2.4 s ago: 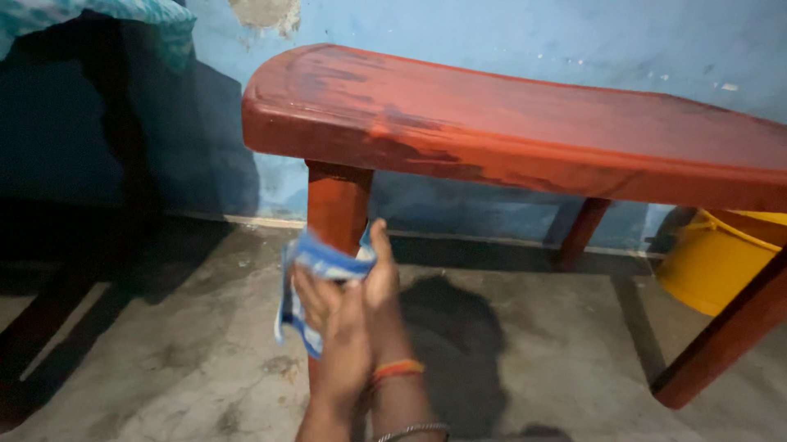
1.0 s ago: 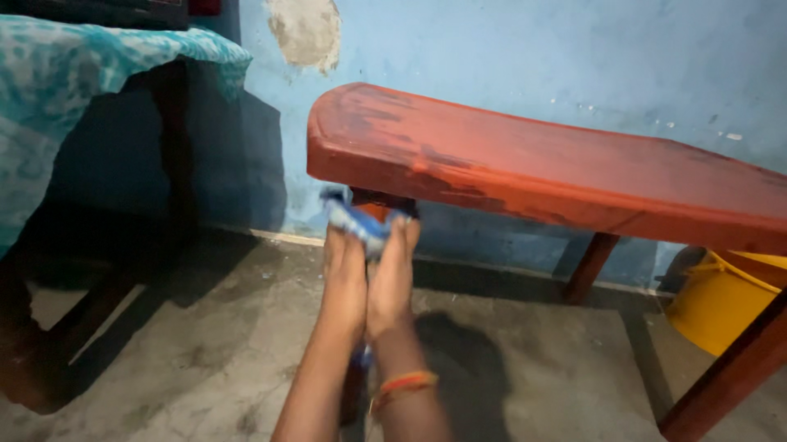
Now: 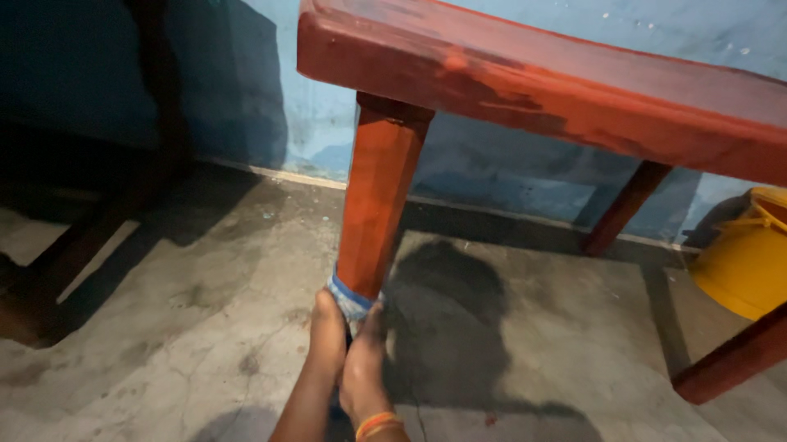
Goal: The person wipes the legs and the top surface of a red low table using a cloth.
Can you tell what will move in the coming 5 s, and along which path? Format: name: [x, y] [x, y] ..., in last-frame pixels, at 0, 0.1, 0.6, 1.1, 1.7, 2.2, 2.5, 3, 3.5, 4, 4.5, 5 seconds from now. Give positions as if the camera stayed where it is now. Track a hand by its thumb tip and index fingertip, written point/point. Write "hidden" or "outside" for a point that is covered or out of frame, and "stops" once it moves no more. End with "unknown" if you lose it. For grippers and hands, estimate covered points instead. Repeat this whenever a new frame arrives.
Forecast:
blue and white checkered cloth: [352, 304] [349, 324] [336, 305] outside [542, 83] [552, 20] [671, 72] [622, 14] [657, 41] outside outside [646, 7]
left hand: [323, 289]/[345, 292] [326, 308]/[347, 307] [319, 297]/[323, 304] outside outside outside outside outside outside outside outside outside
right hand: [378, 311]/[365, 310] [375, 331]/[363, 334] [370, 314]/[360, 328] unknown

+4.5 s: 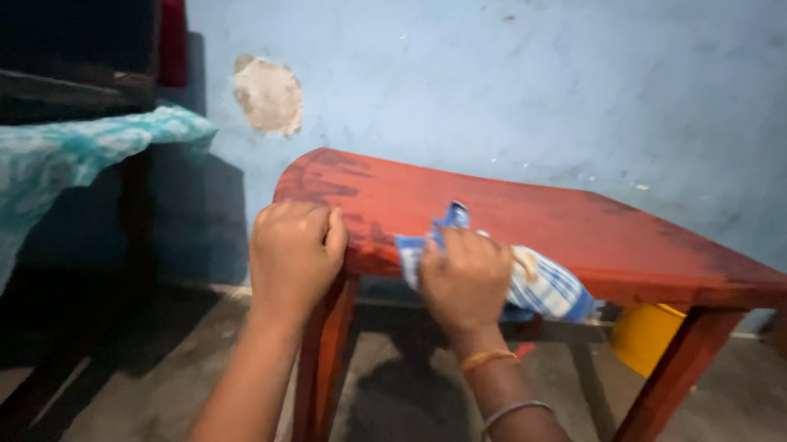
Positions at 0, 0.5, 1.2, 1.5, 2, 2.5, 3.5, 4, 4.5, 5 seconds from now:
blue and white checkered cloth: [498, 268] [406, 271] [558, 313] [597, 317] [635, 318] [643, 324] [598, 319] [674, 314] [640, 320] [661, 310]
left hand: [339, 211]/[328, 228] [334, 217]/[331, 224] [519, 245]/[502, 244] [537, 259]/[521, 254] [520, 268]/[511, 262] [513, 276]/[507, 267] [510, 261]/[495, 257] [506, 260]/[494, 263] [504, 261]/[490, 258] [557, 246]/[548, 237]
right hand: [430, 240]/[441, 229] [325, 240]/[338, 217] [479, 273]/[491, 269] [526, 286]/[527, 269] [569, 272]/[582, 271] [613, 281]/[615, 274] [528, 277]/[533, 278] [645, 274]/[651, 290] [602, 276]/[603, 278] [605, 259]/[599, 275]

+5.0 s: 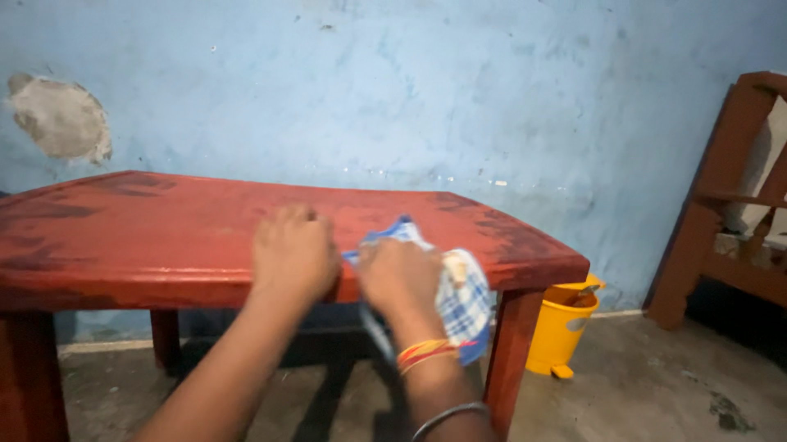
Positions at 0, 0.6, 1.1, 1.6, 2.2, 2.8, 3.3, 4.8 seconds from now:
blue and white checkered cloth: [438, 290] [460, 278] [478, 257] [505, 255] [519, 272] [528, 278] [538, 293] [454, 260]
left hand: [325, 240]/[321, 233] [384, 231]/[365, 218] [432, 216]/[417, 206] [436, 233]/[423, 218] [448, 257]/[435, 236] [463, 252]/[447, 239] [484, 257]/[457, 254] [494, 259]/[465, 230]
right hand: [372, 246]/[384, 264] [429, 235]/[435, 226] [453, 223]/[477, 216] [480, 230]/[496, 216] [483, 252]/[508, 231] [523, 258]/[541, 252] [531, 263]/[532, 281] [437, 225]/[438, 229]

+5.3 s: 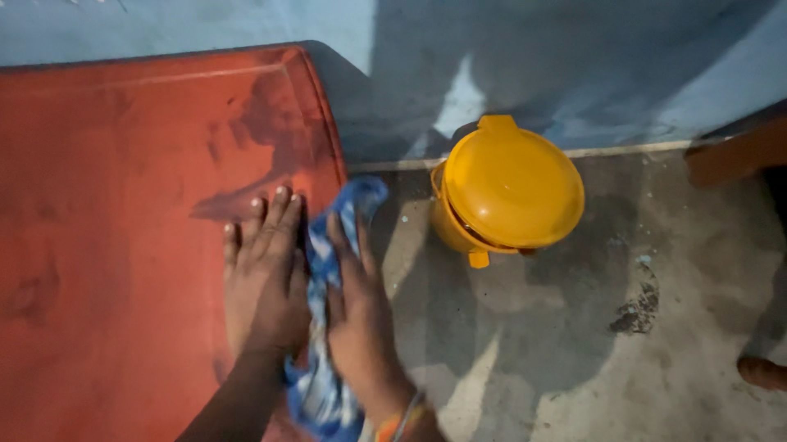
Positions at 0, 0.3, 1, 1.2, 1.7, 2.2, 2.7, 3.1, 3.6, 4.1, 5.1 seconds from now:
blue and white checkered cloth: [330, 307] [328, 311] [315, 394] [312, 406] [315, 372] [307, 396] [349, 385] outside [242, 356] [271, 210] [254, 180]
left hand: [294, 254]/[294, 196] [298, 251]/[291, 202] [296, 245]/[297, 207] [307, 245]/[299, 202] [318, 264]/[309, 216] [295, 390]/[309, 332] [269, 400]/[279, 335] [180, 312]/[204, 277] [161, 275]/[155, 207] [159, 276]/[153, 209] [55, 83]/[40, 52]
right hand: [331, 285]/[332, 219] [319, 239]/[339, 177] [320, 337]/[357, 270] [326, 350]/[370, 304] [380, 355]/[362, 367] outside [342, 428]/[371, 402] outside/[178, 424] [200, 303]/[231, 229] [227, 149]/[270, 92] [229, 107]/[270, 47]

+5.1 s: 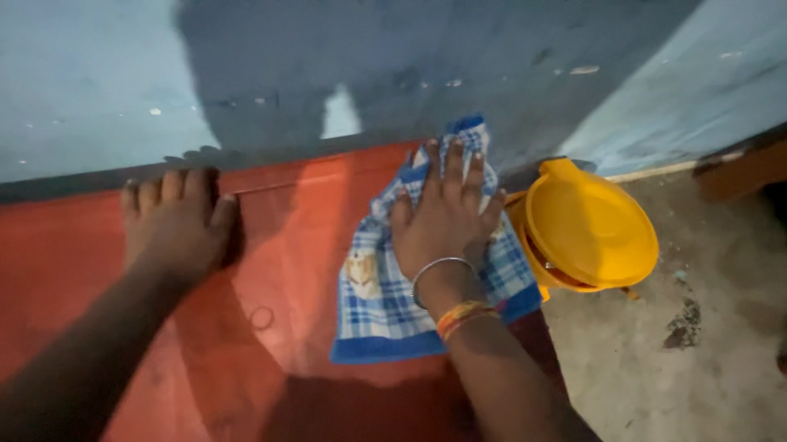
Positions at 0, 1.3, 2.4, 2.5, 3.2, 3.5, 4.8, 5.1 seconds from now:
blue and white checkered cloth: [430, 255] [338, 205] [414, 178] [376, 172] [370, 181] [185, 226] outside outside
left hand: [233, 191]/[209, 165] [166, 137]/[159, 174] [161, 135]/[156, 179] [162, 136]/[157, 179] [127, 130]/[146, 143] outside outside outside
right hand: [404, 194]/[436, 141] [279, 142]/[313, 150] [373, 107]/[398, 137] [314, 125]/[352, 118] [321, 115]/[362, 123] [117, 192]/[203, 142] outside outside

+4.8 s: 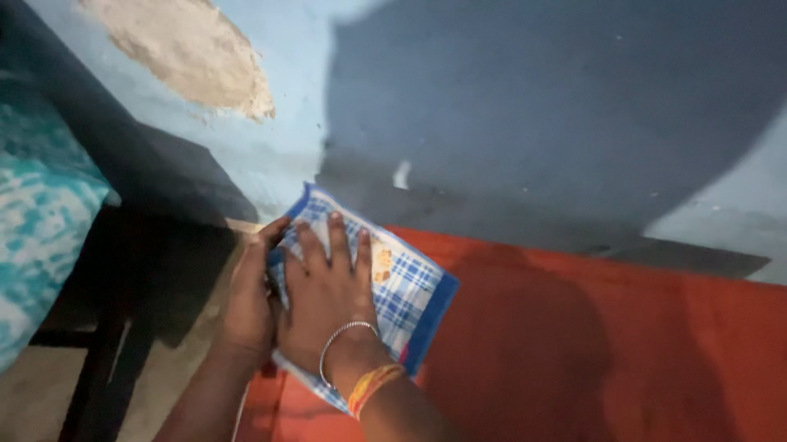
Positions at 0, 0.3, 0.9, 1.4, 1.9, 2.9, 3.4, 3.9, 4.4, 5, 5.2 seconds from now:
blue and white checkered cloth: [359, 295] [337, 377] [358, 369] [333, 363] [314, 422] [351, 380] outside outside outside outside outside
left hand: [247, 236]/[287, 221] [195, 297]/[243, 287] [254, 332]/[279, 306] [248, 290]/[296, 303] [242, 377]/[267, 359] [269, 334]/[302, 300] outside outside outside [392, 428]/[381, 373] [390, 417]/[370, 353]
right hand: [276, 299]/[294, 240] [246, 433]/[277, 384] [270, 402]/[274, 315] [266, 338]/[249, 300] [249, 398]/[255, 336] [295, 312]/[310, 253] outside outside outside outside outside/[596, 410]

